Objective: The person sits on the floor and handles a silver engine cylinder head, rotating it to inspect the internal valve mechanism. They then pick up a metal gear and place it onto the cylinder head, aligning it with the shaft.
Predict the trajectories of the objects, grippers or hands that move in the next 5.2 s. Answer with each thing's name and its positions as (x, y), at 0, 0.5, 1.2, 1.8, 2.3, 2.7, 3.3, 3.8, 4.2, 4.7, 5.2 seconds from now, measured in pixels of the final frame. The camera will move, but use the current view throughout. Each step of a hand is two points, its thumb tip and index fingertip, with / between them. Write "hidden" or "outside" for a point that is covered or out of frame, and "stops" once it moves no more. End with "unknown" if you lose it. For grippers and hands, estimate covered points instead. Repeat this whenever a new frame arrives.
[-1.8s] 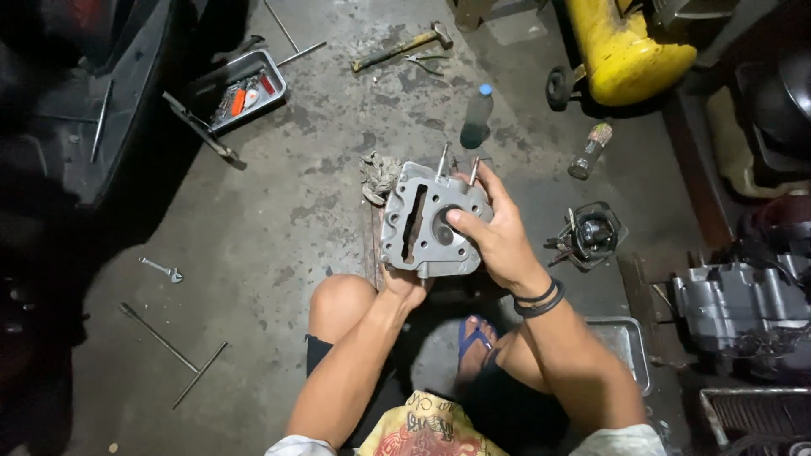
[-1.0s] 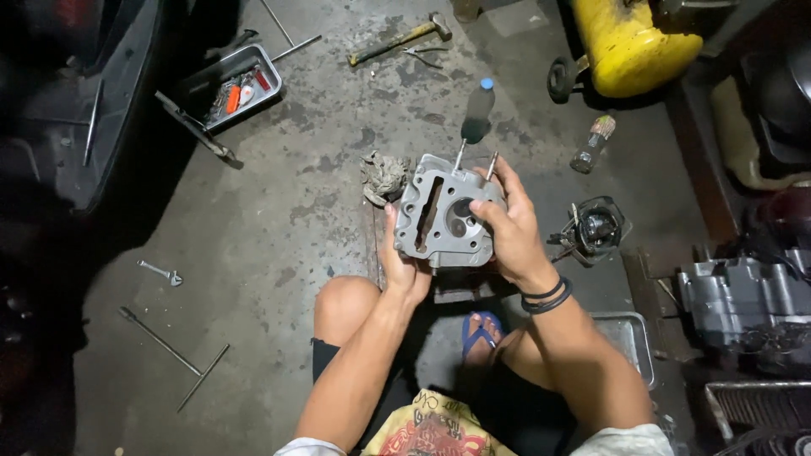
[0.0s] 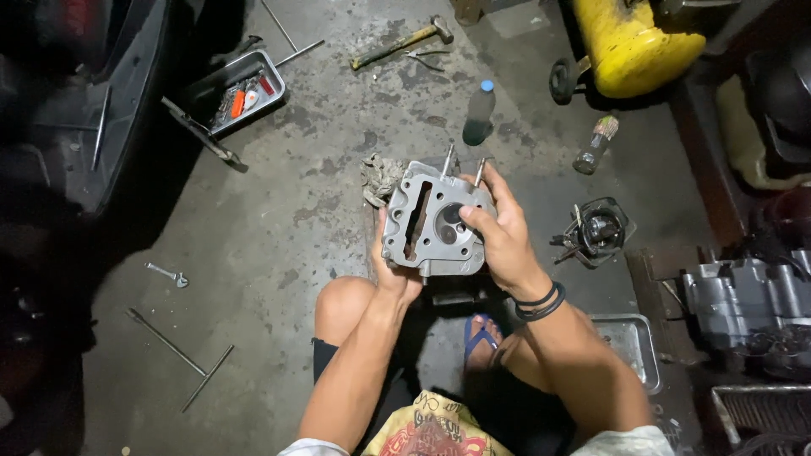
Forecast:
left hand: (376, 213)/(406, 197) (350, 223)/(397, 197) (352, 220)/(396, 196) (361, 217)/(398, 199) (363, 218)/(401, 207) (362, 217)/(399, 206) (370, 222)/(396, 204) (371, 216)/(401, 210) (374, 216)/(400, 211) stops
right hand: (463, 212)/(481, 167) (448, 214)/(490, 156) (442, 220)/(468, 162) (446, 214)/(469, 158) (449, 214)/(470, 159) (450, 212)/(469, 161) (448, 212)/(460, 172) (452, 208)/(466, 168) stops

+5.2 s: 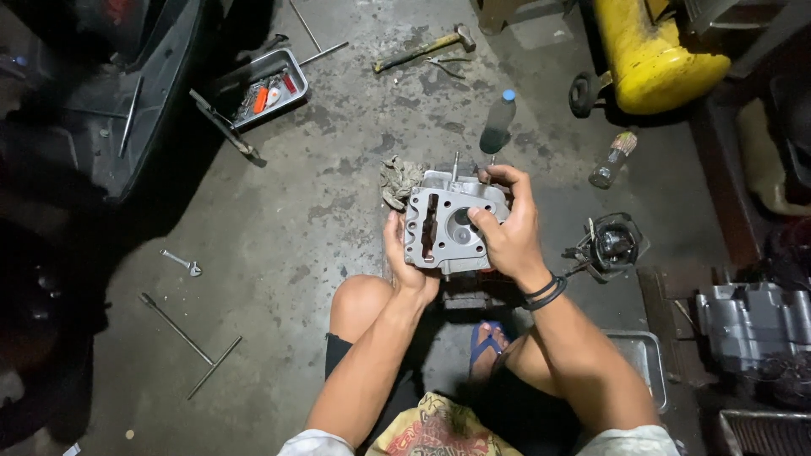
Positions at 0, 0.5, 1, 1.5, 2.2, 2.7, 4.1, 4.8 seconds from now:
right hand: (470, 209)/(490, 171) (473, 202)/(489, 169) (487, 195)/(485, 168) (488, 194)/(487, 167) (488, 194)/(485, 168) (487, 193)/(485, 168) (475, 192)/(491, 164) (482, 191)/(498, 163)

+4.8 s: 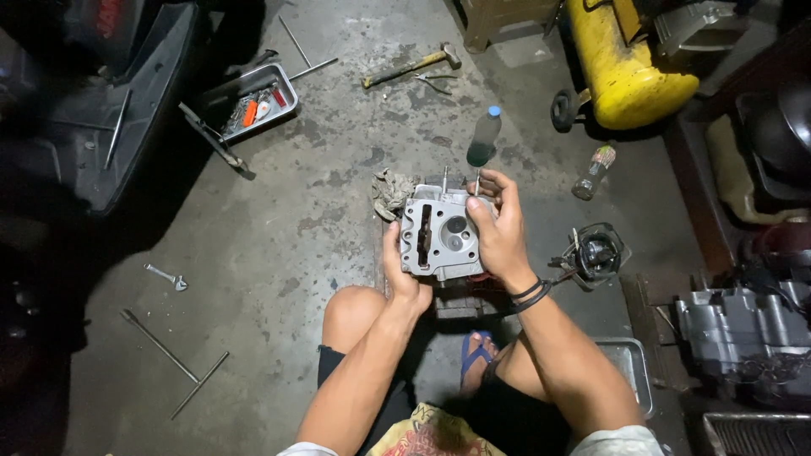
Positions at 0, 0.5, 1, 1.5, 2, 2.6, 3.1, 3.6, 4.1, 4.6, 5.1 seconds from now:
silver engine cylinder head: (446, 233) (445, 234) (444, 233) (444, 234) (443, 232) (444, 233) (444, 233) (445, 234) (440, 238) (451, 233) (410, 234)
left hand: (391, 225)/(411, 219) (387, 224)/(406, 223) (385, 221)/(406, 219) (386, 222)/(406, 216) (383, 223)/(409, 215) (386, 224)/(408, 218) (386, 225)/(409, 215) (386, 227)/(403, 217) (381, 224)/(418, 218) (390, 219)/(430, 225) (354, 233)/(406, 223)
right hand: (468, 199)/(483, 173) (471, 201)/(482, 173) (480, 203)/(482, 172) (479, 205)/(483, 172) (478, 204)/(483, 171) (482, 198)/(478, 173) (482, 196)/(481, 173) (482, 204)/(487, 175) (461, 259)/(489, 241) (472, 262)/(488, 264) (396, 271)/(399, 258)

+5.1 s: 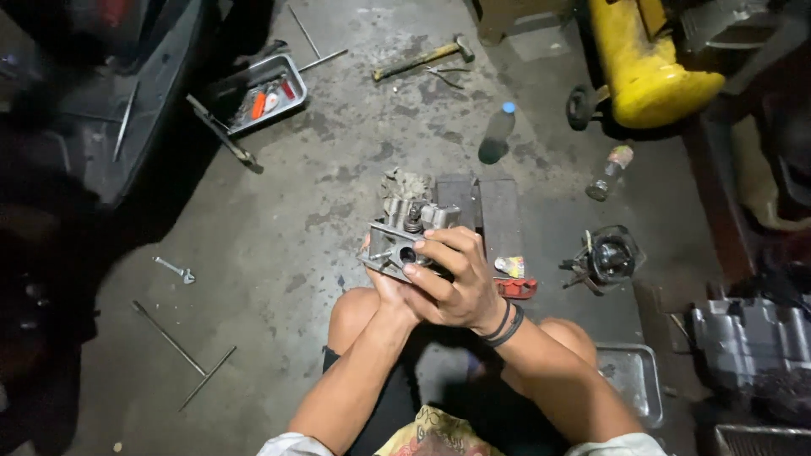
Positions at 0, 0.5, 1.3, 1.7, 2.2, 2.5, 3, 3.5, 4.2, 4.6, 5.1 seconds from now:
silver engine cylinder head: (411, 241) (411, 258) (418, 261) (426, 263) (435, 259) (434, 261) (420, 267) (418, 265) (399, 256) (407, 243) (480, 188)
left hand: (353, 238)/(407, 227) (344, 248)/(393, 238) (353, 257)/(395, 250) (380, 238)/(421, 235) (385, 234)/(424, 233) (382, 240)/(424, 229) (370, 242)/(413, 224) (338, 267)/(377, 245) (353, 245)/(398, 210) (334, 240)/(354, 207) (438, 205)/(443, 181)
right hand: (396, 281)/(399, 269) (433, 231)/(424, 217) (440, 227)/(434, 222) (447, 226)/(441, 229) (456, 224)/(450, 220) (455, 228)/(448, 225) (456, 240)/(443, 224) (459, 251)/(448, 225) (429, 280)/(431, 206) (454, 221)/(414, 226) (524, 174)/(524, 152)

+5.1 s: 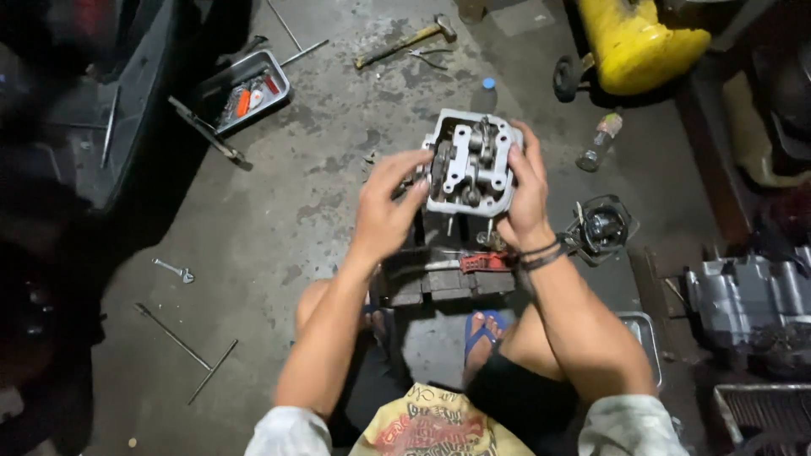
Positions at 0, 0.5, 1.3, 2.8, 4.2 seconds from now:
left hand: (426, 183)/(430, 158) (437, 159)/(441, 139) (437, 154)/(441, 143) (437, 151)/(439, 138) (437, 158)/(436, 147)

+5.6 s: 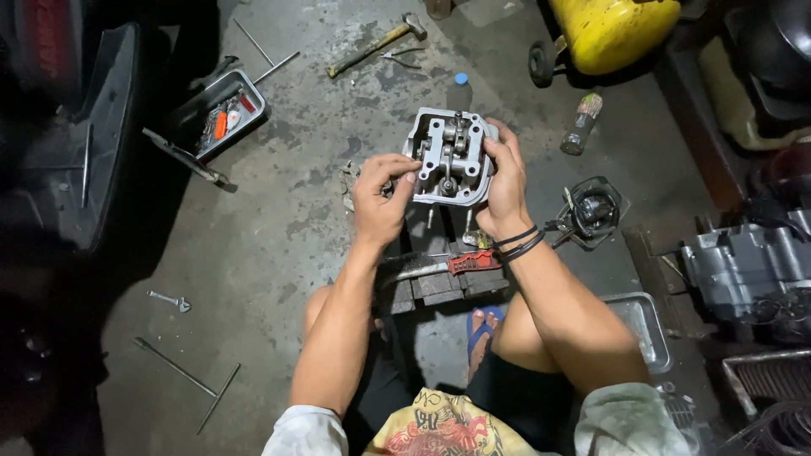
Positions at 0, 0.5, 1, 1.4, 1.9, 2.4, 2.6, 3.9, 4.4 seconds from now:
left hand: (413, 173)/(419, 165) (414, 173)/(415, 146) (406, 165)/(412, 148) stops
right hand: (493, 138)/(491, 121) (488, 137)/(487, 120) (481, 142)/(482, 122) (481, 142)/(485, 122) (479, 142)/(482, 121) (475, 146)/(480, 125) (480, 144)/(483, 123) (471, 147)/(483, 119) (480, 149)/(497, 115)

